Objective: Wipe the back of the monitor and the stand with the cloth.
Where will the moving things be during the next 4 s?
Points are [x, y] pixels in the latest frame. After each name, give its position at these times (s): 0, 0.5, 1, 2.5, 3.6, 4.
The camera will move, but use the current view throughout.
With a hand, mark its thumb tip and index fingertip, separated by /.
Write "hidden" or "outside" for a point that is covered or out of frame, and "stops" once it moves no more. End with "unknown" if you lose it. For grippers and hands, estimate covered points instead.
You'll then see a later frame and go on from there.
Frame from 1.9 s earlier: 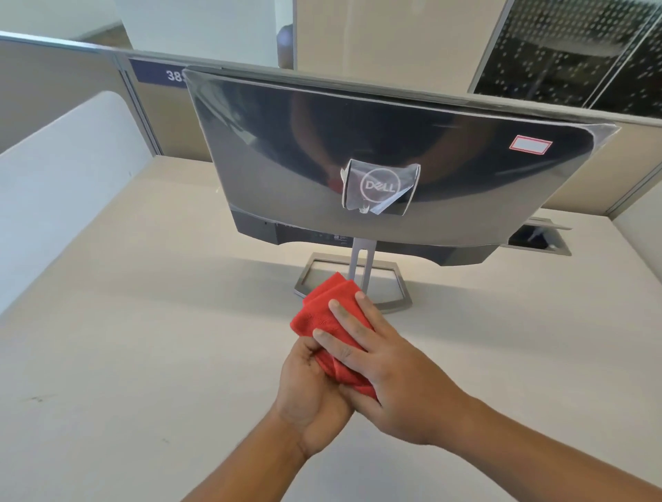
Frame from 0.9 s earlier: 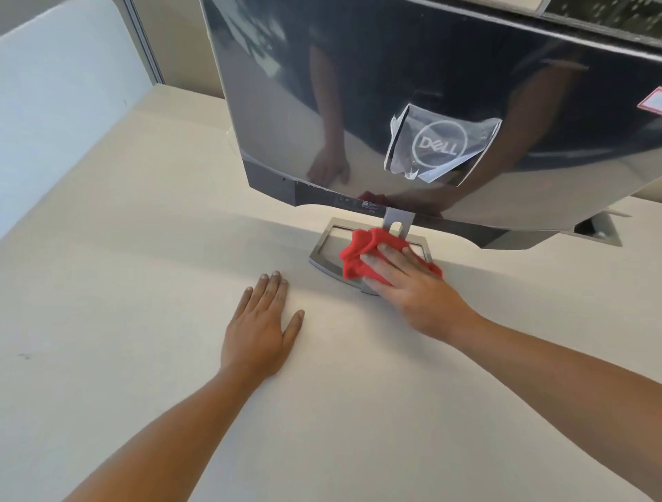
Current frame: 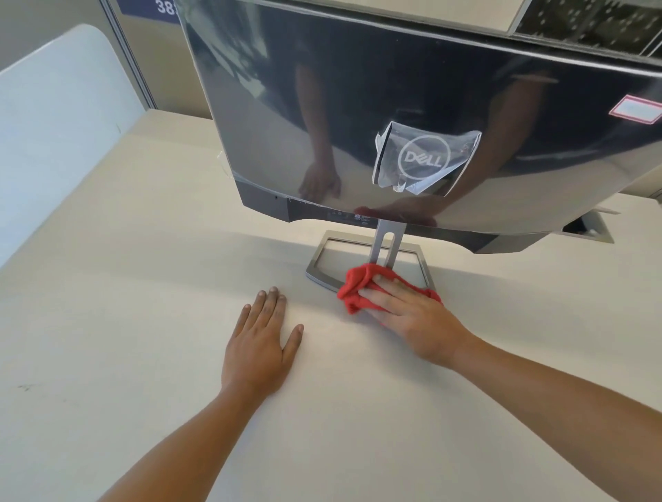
red cloth: [378, 288] [377, 303] [406, 283] [423, 284] [346, 293] [314, 278]
right hand: [394, 307]/[364, 295] [382, 328]/[353, 315] [403, 315]/[399, 279] [431, 305]/[421, 268] [332, 317]/[335, 282] [310, 290]/[306, 262]

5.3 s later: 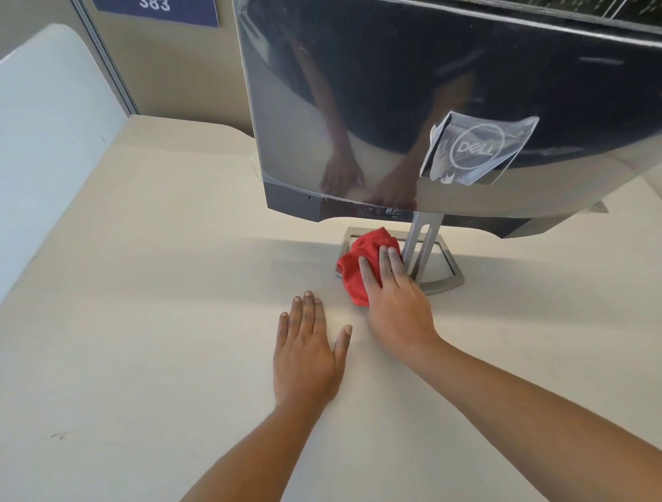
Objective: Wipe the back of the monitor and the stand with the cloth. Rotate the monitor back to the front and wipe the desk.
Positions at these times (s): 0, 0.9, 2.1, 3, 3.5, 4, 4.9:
red cloth: [370, 264] [336, 242] [629, 407] [630, 473] [497, 411] [481, 410] hidden
black Dell monitor: [472, 137] [472, 137] [472, 137] [472, 137] [472, 137] [472, 137] [459, 149]
left hand: [344, 326]/[315, 292] [345, 325]/[314, 290] [469, 343]/[446, 317] [464, 418]/[473, 380] [440, 419]/[420, 370] [446, 427]/[424, 371] [504, 6]/outside
right hand: [370, 299]/[366, 259] [345, 270]/[330, 245] [582, 346]/[539, 310] [534, 406]/[531, 383] [458, 404]/[456, 357] [454, 405]/[456, 356] [650, 80]/outside

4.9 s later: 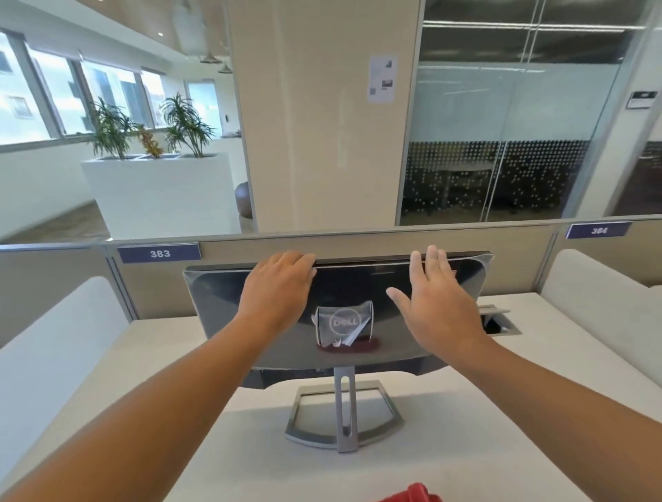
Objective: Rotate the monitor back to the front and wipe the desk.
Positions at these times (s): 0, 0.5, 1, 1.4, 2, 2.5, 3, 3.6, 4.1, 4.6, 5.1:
black Dell monitor: [341, 321] [322, 327] [334, 347] [364, 346] [373, 352] [386, 336] [371, 315] [343, 307] [333, 307] [331, 301] [332, 301]
left hand: [314, 266]/[313, 256] [312, 262]/[284, 277] [344, 269]/[335, 269] [375, 266]/[368, 271] [327, 226]/[362, 214] [286, 243]/[288, 245] [281, 257]/[282, 255] [283, 251]/[287, 240] [268, 249]/[269, 244] [273, 250]/[269, 232] [272, 251]/[267, 232]
right hand: [391, 286]/[416, 248] [366, 280]/[390, 242] [316, 326]/[336, 277] [319, 364]/[346, 296] [387, 365]/[355, 309] [455, 326]/[413, 291] [496, 286]/[454, 278] [471, 268]/[458, 252] [434, 252]/[431, 235] [423, 244]/[421, 234] [423, 247]/[421, 226]

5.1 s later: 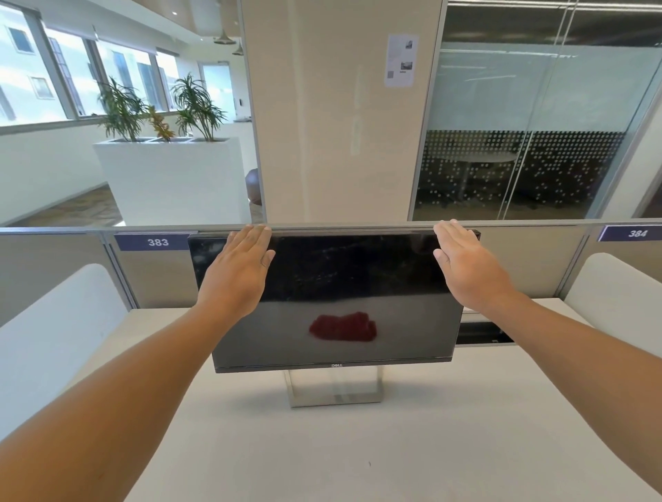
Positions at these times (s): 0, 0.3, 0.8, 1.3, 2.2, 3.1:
left hand: [268, 249]/[265, 226] [273, 252]/[269, 226] outside/[343, 466] outside outside/[340, 494] outside/[326, 493]
right hand: [440, 249]/[439, 225] [428, 263]/[431, 229] outside/[383, 467] outside outside/[543, 463] outside/[476, 454]

